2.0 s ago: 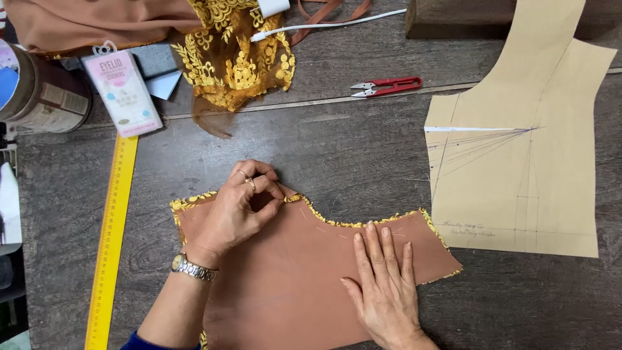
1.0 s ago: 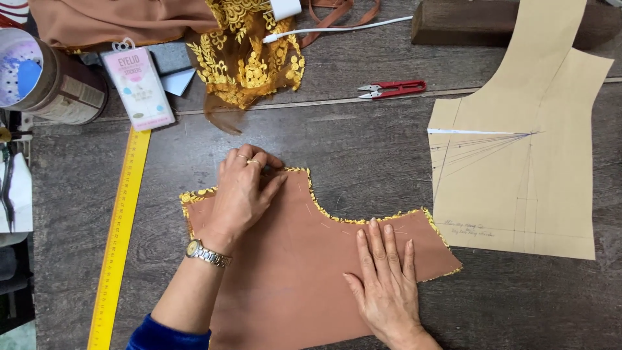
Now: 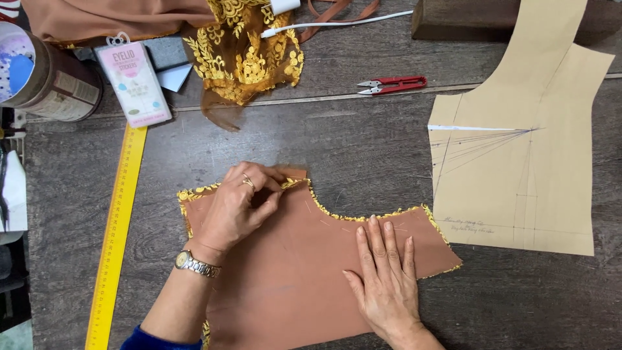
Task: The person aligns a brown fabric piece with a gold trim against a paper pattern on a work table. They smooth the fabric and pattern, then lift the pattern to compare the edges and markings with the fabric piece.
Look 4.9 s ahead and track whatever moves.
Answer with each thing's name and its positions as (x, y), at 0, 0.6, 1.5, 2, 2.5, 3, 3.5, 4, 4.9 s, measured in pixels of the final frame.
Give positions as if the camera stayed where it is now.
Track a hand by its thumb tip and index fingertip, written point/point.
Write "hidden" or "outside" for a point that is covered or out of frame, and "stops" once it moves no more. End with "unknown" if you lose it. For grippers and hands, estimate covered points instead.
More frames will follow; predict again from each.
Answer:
left hand: (277, 194)/(276, 192) (268, 202)/(266, 197) (277, 180)/(275, 169) (319, 266)/(320, 220) (304, 266)/(302, 215) (303, 239)/(297, 192) (308, 277)/(304, 227) (286, 299)/(270, 251) (203, 298)/(174, 265)

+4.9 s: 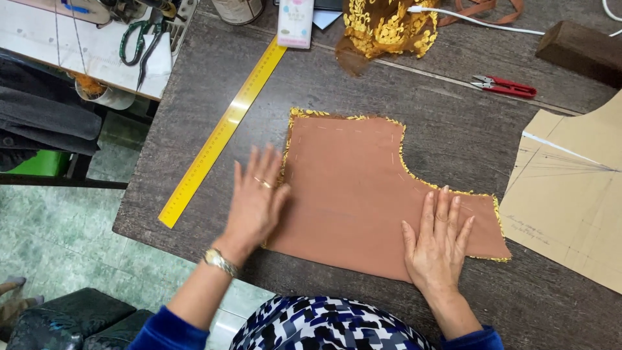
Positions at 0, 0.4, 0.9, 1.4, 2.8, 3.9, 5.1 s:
left hand: (288, 188)/(280, 152) (326, 230)/(320, 189) (292, 130)/(274, 116) (302, 123)/(292, 127) (372, 182)/(372, 136) (466, 229)/(475, 224) (463, 231)/(473, 226)
right hand: (404, 224)/(432, 192) (406, 226)/(433, 194) (405, 224)/(433, 192) (405, 223)/(434, 191) (548, 219)/(572, 199) (495, 240)/(490, 230) (505, 243)/(500, 237)

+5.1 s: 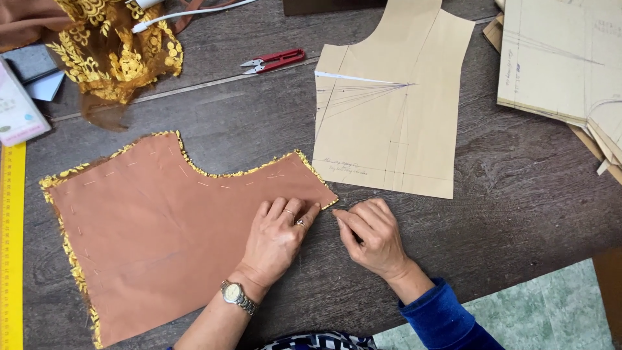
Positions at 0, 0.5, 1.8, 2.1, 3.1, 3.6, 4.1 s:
left hand: (307, 224)/(316, 212) (261, 220)/(266, 207) (276, 238)/(288, 219) (268, 262)/(269, 248) (237, 265)/(240, 247) (228, 266)/(195, 229) (180, 268)/(125, 238)
right hand: (339, 217)/(332, 215) (340, 218)/(325, 210) (314, 230)/(295, 220) (318, 228)/(297, 220) (249, 230)/(240, 192) (224, 237)/(212, 194) (218, 240)/(209, 195)

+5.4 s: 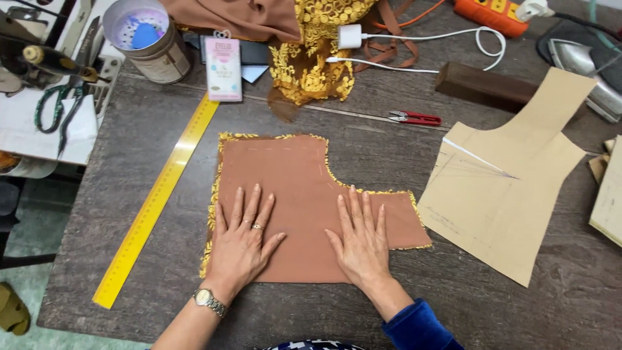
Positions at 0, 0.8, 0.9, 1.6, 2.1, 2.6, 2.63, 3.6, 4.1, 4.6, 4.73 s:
beige paper bodice pattern with taped dart: (501, 183) (501, 183) (501, 183) (499, 177) (495, 176) (498, 176) (498, 177) (348, 180) (282, 212) (277, 213) (277, 214)
left hand: (284, 236)/(273, 194) (284, 241)/(272, 199) (284, 241)/(273, 200) (298, 233)/(297, 203) (310, 238)/(312, 215) (311, 239)/(315, 218) (311, 239)/(315, 218) (314, 223)/(311, 215) (211, 231)/(217, 224) (196, 240)/(197, 226) (197, 241)/(197, 226)
right hand: (327, 232)/(340, 195) (333, 245)/(346, 210) (333, 245)/(346, 211) (502, 227)/(560, 217) (532, 229)/(549, 228) (457, 265)/(454, 210) (458, 263)/(456, 211) (394, 249)/(392, 224) (453, 198)/(444, 196) (412, 249)/(408, 238) (413, 253)/(406, 239)

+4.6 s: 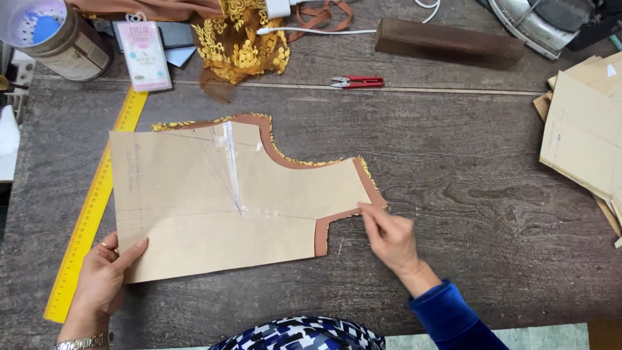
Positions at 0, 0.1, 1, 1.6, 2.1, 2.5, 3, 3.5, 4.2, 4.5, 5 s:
left hand: (144, 242)/(145, 228) (145, 243)/(145, 228) (157, 245)/(151, 234) stops
right hand: (365, 215)/(360, 205) (367, 219)/(357, 206) (370, 219)/(357, 204) (372, 218)/(358, 203) (371, 219)/(359, 202) (371, 219)/(359, 202) (320, 252)/(331, 219) (320, 249)/(332, 217) (320, 248)/(331, 217) (333, 237)/(331, 216) (322, 244)/(330, 216)

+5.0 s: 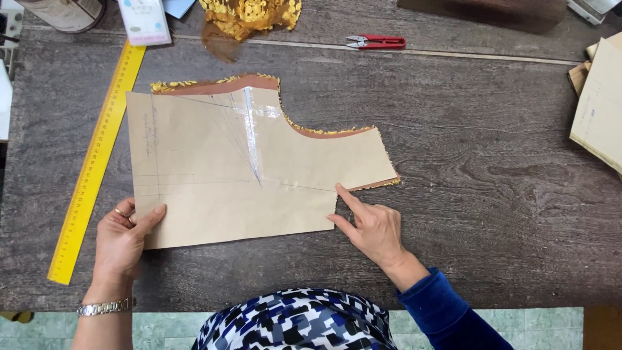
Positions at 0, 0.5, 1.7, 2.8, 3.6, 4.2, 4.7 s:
left hand: (162, 209)/(156, 198) (162, 208)/(156, 197) (163, 207)/(156, 196) (156, 216)/(143, 229) (162, 218)/(142, 231) (163, 220)/(146, 227) (158, 226)/(179, 186)

